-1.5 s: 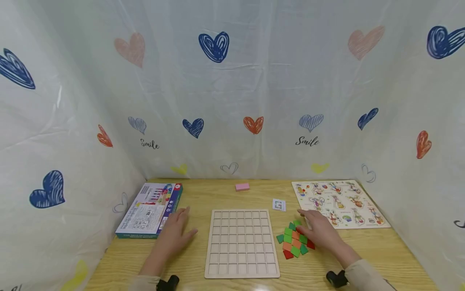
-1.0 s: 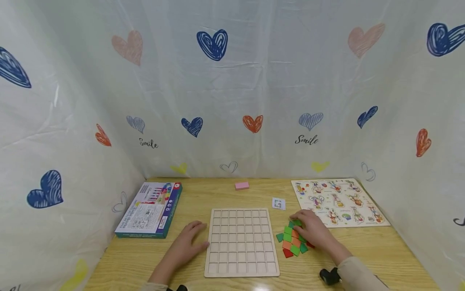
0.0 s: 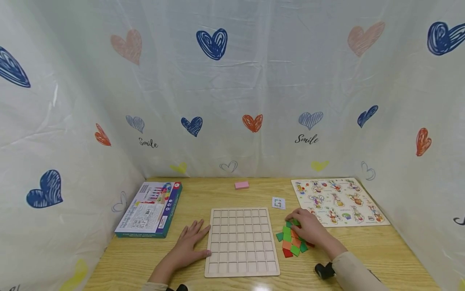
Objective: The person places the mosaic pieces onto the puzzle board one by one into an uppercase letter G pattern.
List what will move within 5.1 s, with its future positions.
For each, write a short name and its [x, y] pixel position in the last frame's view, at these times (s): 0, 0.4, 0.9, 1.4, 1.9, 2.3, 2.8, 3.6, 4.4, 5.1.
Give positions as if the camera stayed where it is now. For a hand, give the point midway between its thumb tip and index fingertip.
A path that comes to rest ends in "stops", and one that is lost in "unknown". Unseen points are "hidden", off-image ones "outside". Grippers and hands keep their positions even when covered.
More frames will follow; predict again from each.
dark green quarter-circle tile: [290, 224] [290, 223] [280, 218] [250, 219] [227, 219] stops
right hand: [287, 226] [288, 227] [277, 222] [248, 222] [225, 220] [221, 222] [223, 223] [267, 218] [295, 223] [293, 223]

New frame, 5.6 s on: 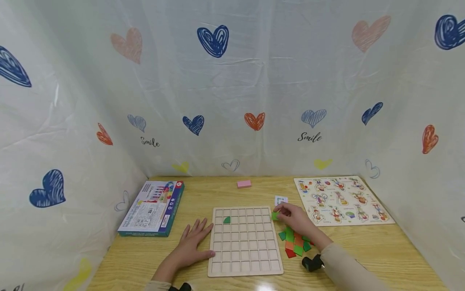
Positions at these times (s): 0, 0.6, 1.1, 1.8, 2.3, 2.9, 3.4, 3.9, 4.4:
light green square tile: [275, 216] [239, 219] [234, 219] stops
orange square tile: [297, 235] [297, 235] [297, 235] [297, 235] [297, 235] [298, 233] [296, 233] [295, 229] [269, 221]
right hand: [274, 216] [237, 219] [231, 221] [247, 220] [286, 225] [295, 236] [293, 235] [290, 229] [265, 222]

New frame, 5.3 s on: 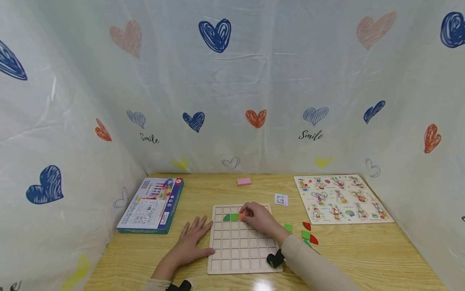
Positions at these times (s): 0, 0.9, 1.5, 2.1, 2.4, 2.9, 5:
dark green quarter-circle tile: [281, 234] [281, 234] [281, 234] [281, 234] [281, 233] [282, 233] [250, 217]
right hand: [238, 218] [258, 217] [286, 223] [283, 231] [278, 235] [279, 238] [246, 217]

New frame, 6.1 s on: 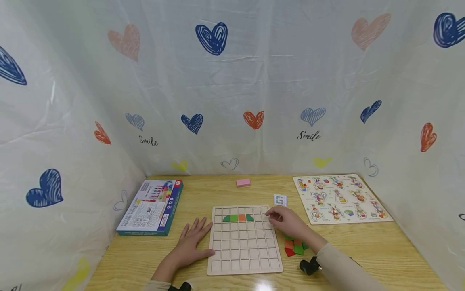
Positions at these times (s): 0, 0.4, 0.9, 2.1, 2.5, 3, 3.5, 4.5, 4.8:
light green square tile: [287, 228] [287, 228] [287, 227] [253, 222] [235, 224] [226, 225] stops
right hand: [266, 220] [287, 223] [284, 229] [251, 223] [232, 225] [223, 227] [223, 229] [261, 227] [281, 230]

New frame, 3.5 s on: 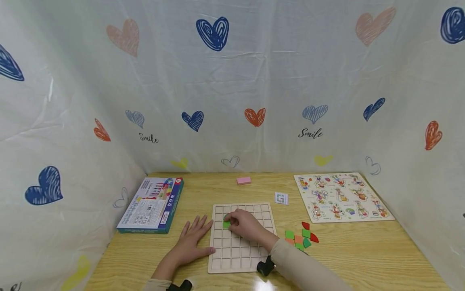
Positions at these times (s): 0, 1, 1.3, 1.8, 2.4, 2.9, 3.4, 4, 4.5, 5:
orange square tile: [299, 239] hidden hidden [298, 238] [297, 230] [296, 227] [276, 224] [236, 230] [226, 233] [226, 234]
right hand: [224, 228] [262, 226] [282, 228] [294, 235] [294, 232] [294, 229] [272, 225] [232, 231] [223, 234] [224, 235]

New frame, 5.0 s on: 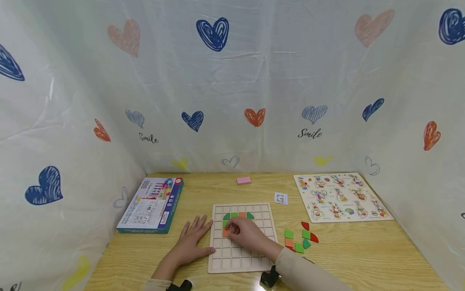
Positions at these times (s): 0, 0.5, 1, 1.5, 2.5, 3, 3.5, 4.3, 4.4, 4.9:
light green square tile: [289, 234] [289, 234] [289, 234] [288, 231] [259, 232] [230, 241] [226, 242] stops
right hand: [224, 235] [246, 231] [281, 230] [286, 234] [257, 234] [229, 241] [224, 244] [241, 240] [249, 236] [290, 224]

